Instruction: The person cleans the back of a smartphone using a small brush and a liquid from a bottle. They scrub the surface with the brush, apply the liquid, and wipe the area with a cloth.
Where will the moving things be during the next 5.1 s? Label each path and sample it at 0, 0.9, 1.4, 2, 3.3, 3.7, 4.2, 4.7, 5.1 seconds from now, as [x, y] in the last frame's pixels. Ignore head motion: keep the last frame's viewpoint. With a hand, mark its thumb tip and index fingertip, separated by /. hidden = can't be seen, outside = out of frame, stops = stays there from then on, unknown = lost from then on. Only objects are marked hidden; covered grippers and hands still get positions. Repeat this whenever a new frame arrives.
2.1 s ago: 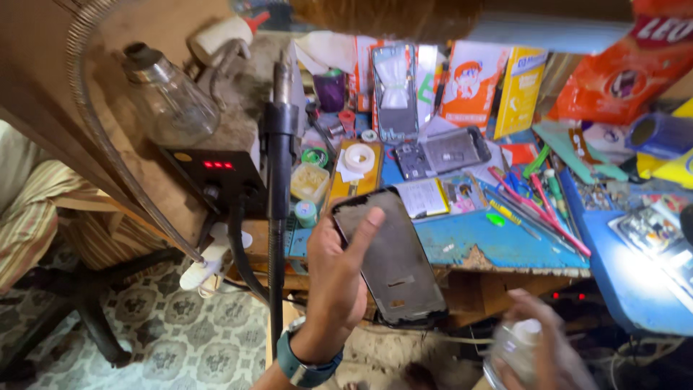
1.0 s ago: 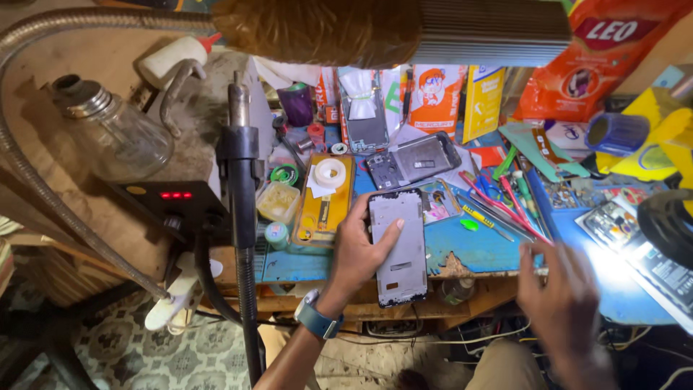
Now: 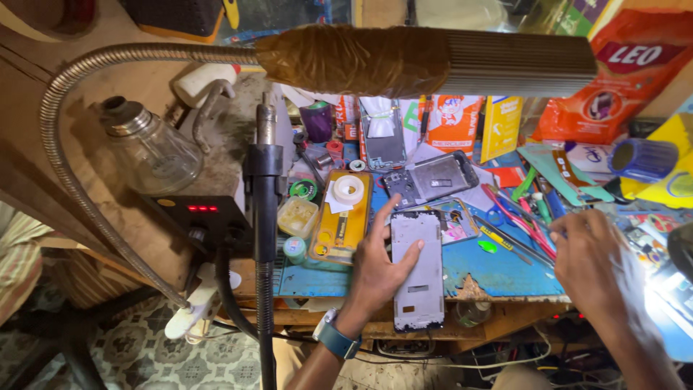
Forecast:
gray smartphone frame: [418, 270] [422, 307] [420, 307] [423, 308] [420, 317] [417, 316] stops
clear spray bottle: [472, 313] [472, 313] [472, 313] [472, 313] [523, 325] [503, 300] [500, 290] [498, 287] [501, 283]
metal tweezers: hidden [518, 320] [508, 321] [525, 215] hidden hidden hidden hidden hidden
left hand: [418, 246]/[395, 197] [449, 295]/[456, 255] [448, 294]/[451, 251] [447, 295]/[451, 250] [444, 309]/[451, 268] [442, 309]/[448, 268] [442, 307]/[447, 267] stops
right hand: [554, 234]/[556, 227] [494, 290]/[494, 277] [484, 293]/[489, 278] [528, 230]/[544, 231] [511, 337]/[488, 271] [499, 312]/[461, 257] [505, 309]/[467, 263] [504, 301]/[463, 263] [506, 304]/[467, 255]

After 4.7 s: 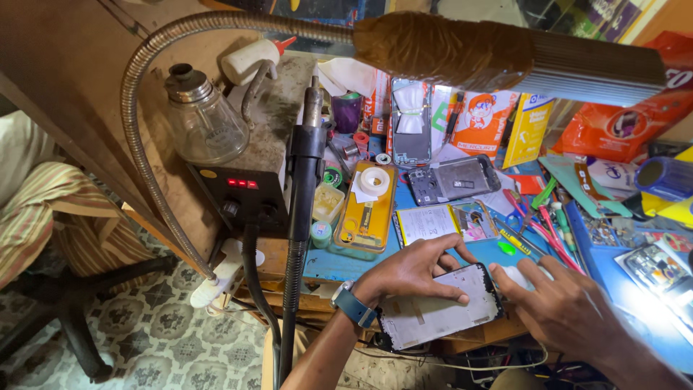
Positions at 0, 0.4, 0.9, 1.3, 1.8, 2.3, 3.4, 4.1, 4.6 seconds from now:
clear spray bottle: [521, 286] [524, 283] [571, 312] [520, 364] [481, 312] hidden [499, 320] stops
metal tweezers: hidden hidden hidden hidden hidden hidden [607, 218] [608, 222] [607, 300]
left hand: [463, 300]/[469, 263] [464, 298]/[469, 261] [462, 295]/[467, 258] [461, 287]/[462, 250] [467, 285]/[464, 249] [470, 284]/[468, 248] [471, 299]/[469, 258] [471, 295]/[466, 257] [472, 288]/[470, 250]
right hand: [521, 302]/[486, 262] [523, 305]/[490, 255] [539, 304]/[565, 248] [492, 363]/[529, 324] [466, 308]/[493, 288] [526, 309]/[546, 316] [613, 208]/[614, 197] [578, 229]/[654, 180] [598, 272]/[599, 253]

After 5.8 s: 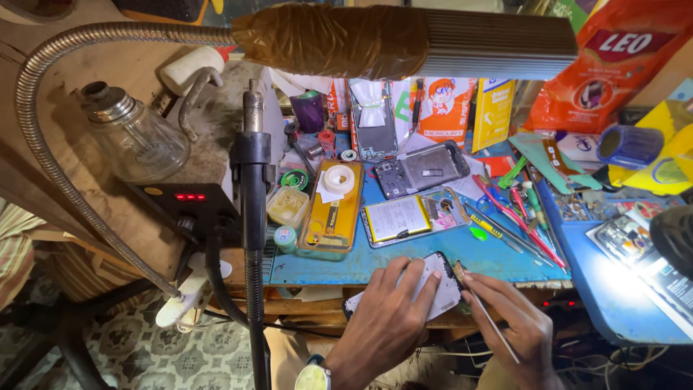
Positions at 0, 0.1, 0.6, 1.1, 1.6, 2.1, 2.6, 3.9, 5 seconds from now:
metal tweezers: [489, 320] [486, 320] [483, 321] [483, 323] [468, 324] [471, 332] [467, 326] [470, 336] [499, 315]
left hand: [421, 316]/[431, 272] [420, 308]/[430, 268] [419, 320]/[429, 271] [413, 312]/[425, 268] [421, 317]/[428, 270] [417, 316]/[430, 268] [417, 318]/[430, 268] [420, 330]/[429, 270] [403, 322]/[430, 276]
right hand: [469, 293]/[470, 277] [464, 295]/[465, 278] [464, 294]/[463, 279] [462, 298]/[463, 282] [465, 308]/[456, 277] [469, 310]/[459, 278] [458, 311]/[455, 275] [468, 305]/[455, 273] [486, 304]/[462, 275]

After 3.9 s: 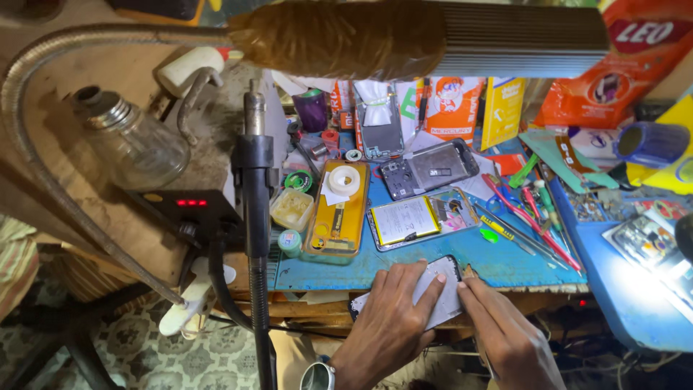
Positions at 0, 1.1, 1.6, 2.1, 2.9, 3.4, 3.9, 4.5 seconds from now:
gray smartphone frame: [410, 296] [405, 294] [403, 289] [406, 290] [420, 307] [380, 262] [369, 251] [375, 255]
metal tweezers: [482, 344] [512, 323] [509, 315] [501, 334] [532, 327] [469, 316] [467, 330] [475, 332]
left hand: [429, 336]/[439, 275] [411, 328]/[440, 281] [407, 320]/[443, 282] [419, 307]/[453, 280] [428, 329]/[445, 308] [394, 272]/[355, 234] [381, 264]/[303, 222] [387, 265]/[310, 222]
right hand: [479, 311]/[466, 278] [498, 310]/[474, 280] [492, 306]/[471, 281] [487, 313]/[467, 281] [494, 296]/[501, 274] [453, 291]/[460, 267] [449, 313]/[447, 297] [458, 311]/[458, 299]

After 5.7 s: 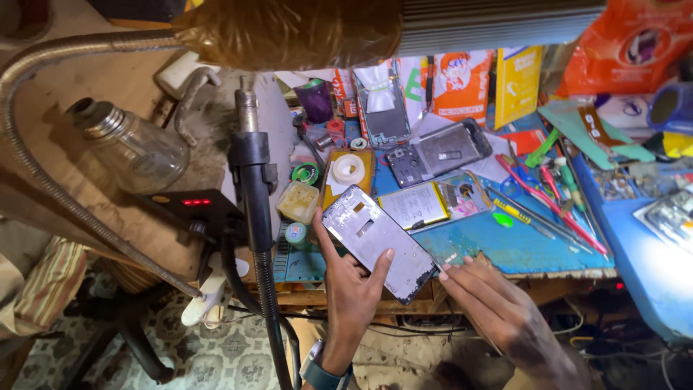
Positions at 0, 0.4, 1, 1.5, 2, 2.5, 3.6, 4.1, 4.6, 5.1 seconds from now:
gray smartphone frame: [380, 244] [381, 245] [380, 247] [379, 247] [375, 246] [373, 246] [416, 284] [414, 284] [409, 284] [437, 224]
metal tweezers: [479, 327] [480, 331] [473, 331] [467, 327] [441, 293] [438, 293] [468, 362] [470, 370] [468, 361] [476, 305]
left hand: [388, 253]/[317, 211] [388, 253]/[314, 213] [390, 254]/[316, 212] [388, 256]/[316, 215] [387, 257]/[317, 214] [387, 260]/[318, 216] [414, 287]/[367, 216] [418, 285]/[368, 211] [413, 284]/[365, 219] [439, 241]/[401, 165]
right hand: [466, 307]/[452, 277] [461, 305]/[449, 273] [461, 306]/[444, 273] [451, 295]/[436, 266] [437, 290]/[423, 261] [433, 289]/[419, 259] [452, 325]/[450, 307] [457, 328]/[456, 309] [450, 322]/[451, 309] [467, 276]/[469, 259]

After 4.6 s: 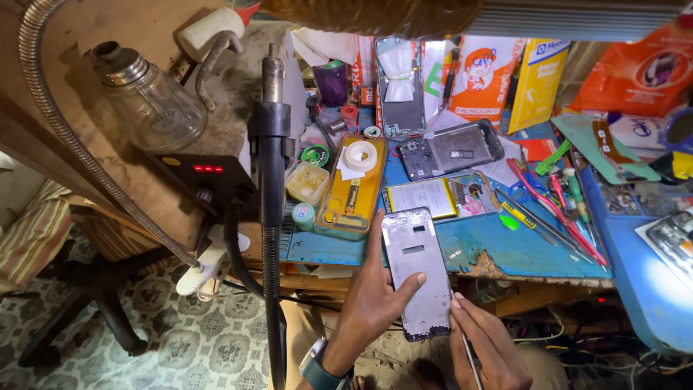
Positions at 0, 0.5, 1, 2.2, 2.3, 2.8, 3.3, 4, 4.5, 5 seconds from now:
gray smartphone frame: [417, 273] [450, 215] [446, 217] [453, 221] [452, 222] [450, 222] [449, 217] [450, 221] [450, 222] [449, 212]
metal tweezers: [470, 352] [484, 298] [487, 296] [485, 302] [484, 287] [481, 272] [476, 276] [478, 260] [482, 249] [534, 323]
left hand: [421, 274]/[376, 206] [450, 232]/[418, 153] [449, 228]/[407, 154] [455, 229]/[416, 152] [454, 234]/[417, 158] [455, 230]/[416, 154] [456, 226]/[413, 151] [453, 234]/[414, 156] [453, 232]/[417, 154] [444, 217]/[406, 172]
right hand: [454, 313]/[457, 300] [477, 269]/[480, 253] [480, 266]/[484, 246] [484, 263]/[489, 238] [481, 265]/[487, 240] [482, 238]/[487, 213] [480, 245]/[485, 220] [478, 227]/[483, 203] [483, 224]/[490, 198] [507, 284]/[526, 259]

